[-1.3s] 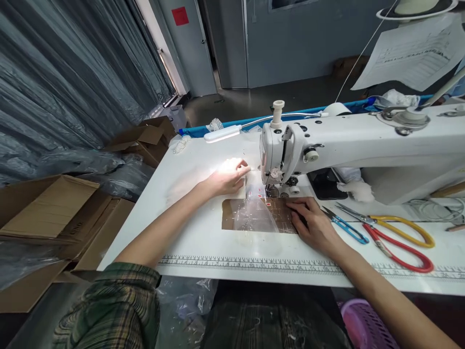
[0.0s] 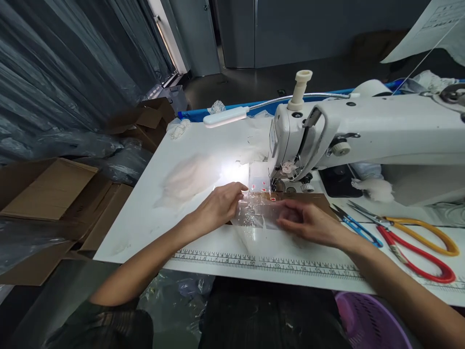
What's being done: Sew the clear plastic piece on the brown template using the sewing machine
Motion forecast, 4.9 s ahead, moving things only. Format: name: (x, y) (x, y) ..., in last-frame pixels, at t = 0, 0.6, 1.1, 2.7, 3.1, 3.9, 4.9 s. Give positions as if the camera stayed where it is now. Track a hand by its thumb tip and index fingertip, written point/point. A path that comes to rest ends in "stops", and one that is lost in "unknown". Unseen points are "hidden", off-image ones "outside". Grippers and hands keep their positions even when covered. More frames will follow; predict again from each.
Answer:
sheer translucent piece: (257, 215) (258, 203) (270, 210) (253, 195) (263, 206) (267, 207) (267, 207)
left hand: (242, 197)/(247, 195) (261, 178)/(262, 178) (267, 220)/(270, 207) (265, 170)/(259, 171) (258, 215)/(258, 217) (267, 220)/(265, 216) (263, 213)/(263, 213)
right hand: (277, 223)/(268, 210) (280, 202)/(284, 192) (282, 199)/(284, 192) (263, 203)/(265, 197) (274, 202)/(263, 196) (283, 204)/(270, 194) (285, 210)/(270, 202)

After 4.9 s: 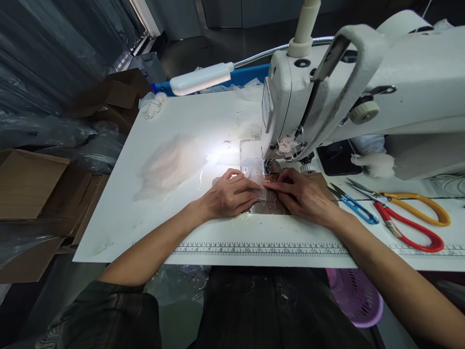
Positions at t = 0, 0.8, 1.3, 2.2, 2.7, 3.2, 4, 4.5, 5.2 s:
sheer translucent piece: (260, 192) (259, 193) (257, 192) (259, 190) (260, 181) (259, 181) (259, 182) (262, 185) (264, 185)
left hand: (256, 199)/(256, 199) (257, 204)/(259, 200) (257, 203)/(257, 184) (260, 195)/(260, 177) (261, 186)/(262, 171) (261, 184)/(264, 170) (262, 186)/(264, 170) (258, 197)/(260, 196) (258, 198)/(262, 196)
right hand: (279, 194)/(263, 186) (278, 202)/(262, 197) (278, 202)/(262, 195) (279, 203)/(263, 197) (278, 193)/(263, 188) (279, 193)/(264, 187) (280, 193)/(264, 187) (279, 194)/(265, 184) (280, 193)/(265, 183)

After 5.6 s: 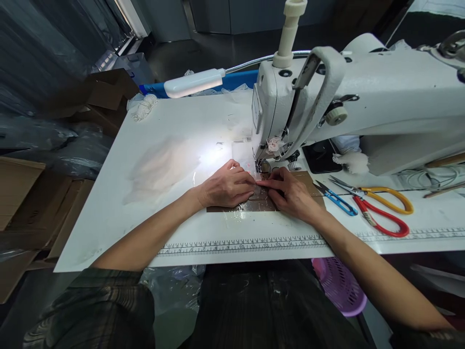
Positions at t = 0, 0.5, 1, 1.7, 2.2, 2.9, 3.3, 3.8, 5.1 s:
sheer translucent piece: (256, 182) (254, 179) (254, 175) (250, 171) (248, 168) (247, 165) (242, 162) stops
left hand: (251, 192)/(252, 195) (251, 200)/(252, 195) (248, 196)/(255, 187) (251, 192)/(253, 179) (252, 190)/(252, 171) (251, 178)/(254, 165) (277, 203)/(291, 208) (411, 182)/(443, 184) (412, 207)/(461, 187)
right hand: (271, 190)/(257, 182) (270, 192)/(257, 184) (268, 187)/(257, 176) (265, 187)/(258, 177) (274, 177)/(269, 174) (328, 200)/(328, 180) (410, 199)/(416, 184) outside outside

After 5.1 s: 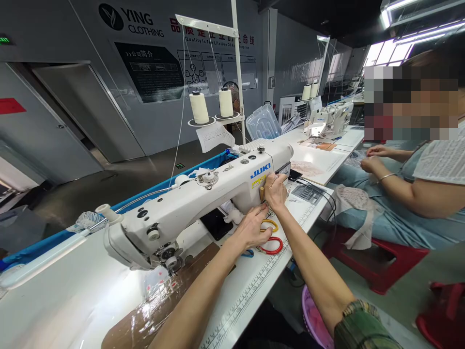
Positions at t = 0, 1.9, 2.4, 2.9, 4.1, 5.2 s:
sheer translucent piece: (154, 286) (154, 286) (154, 286) (154, 286) (154, 286) (153, 259)
sheer translucent piece: hidden hidden outside outside outside (159, 322)
left hand: (269, 231)/(273, 209) (57, 310)/(62, 290) outside outside outside (157, 252)/(162, 253)

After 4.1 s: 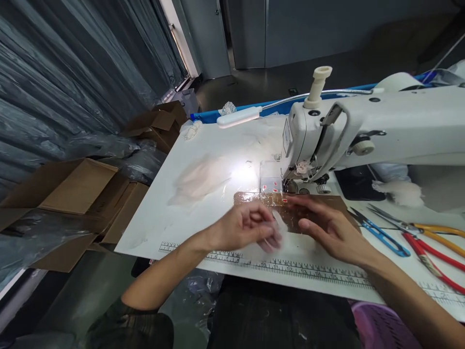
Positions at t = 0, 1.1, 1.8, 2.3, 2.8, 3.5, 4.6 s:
sheer translucent piece: (271, 174) (272, 163) hidden hidden hidden hidden hidden
sheer translucent piece: (263, 238) (268, 210) (276, 211) (279, 210) (281, 207) stops
left hand: (281, 234)/(275, 231) (277, 160)/(279, 163) (277, 228)/(285, 203) (277, 206)/(279, 193) (277, 210)/(277, 210) stops
right hand: (297, 224)/(287, 202) (287, 204)/(282, 200) (293, 201)/(286, 194) (290, 205)/(290, 204) (298, 207)/(287, 204) (295, 210)/(278, 200) (292, 208)/(279, 197)

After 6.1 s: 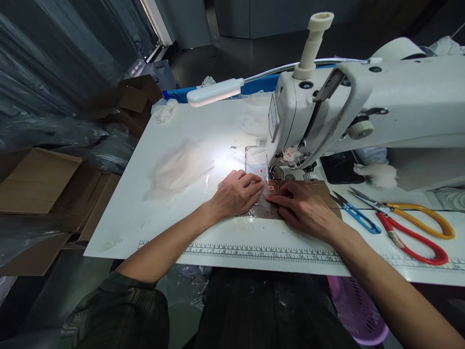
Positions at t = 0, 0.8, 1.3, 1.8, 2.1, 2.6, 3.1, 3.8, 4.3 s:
sheer translucent piece: (263, 196) (264, 190) (265, 188) (265, 187) (265, 188) (266, 187) (266, 186) (267, 191) (267, 191)
left hand: (262, 193)/(264, 187) (266, 186)/(268, 180) (266, 185)/(268, 176) (267, 185)/(269, 177) (269, 186)/(268, 178) (268, 186)/(269, 176) (267, 186)/(268, 178) (261, 199)/(264, 200) (262, 200)/(265, 201)
right hand: (280, 207)/(266, 201) (281, 201)/(269, 194) (281, 201)/(269, 191) stops

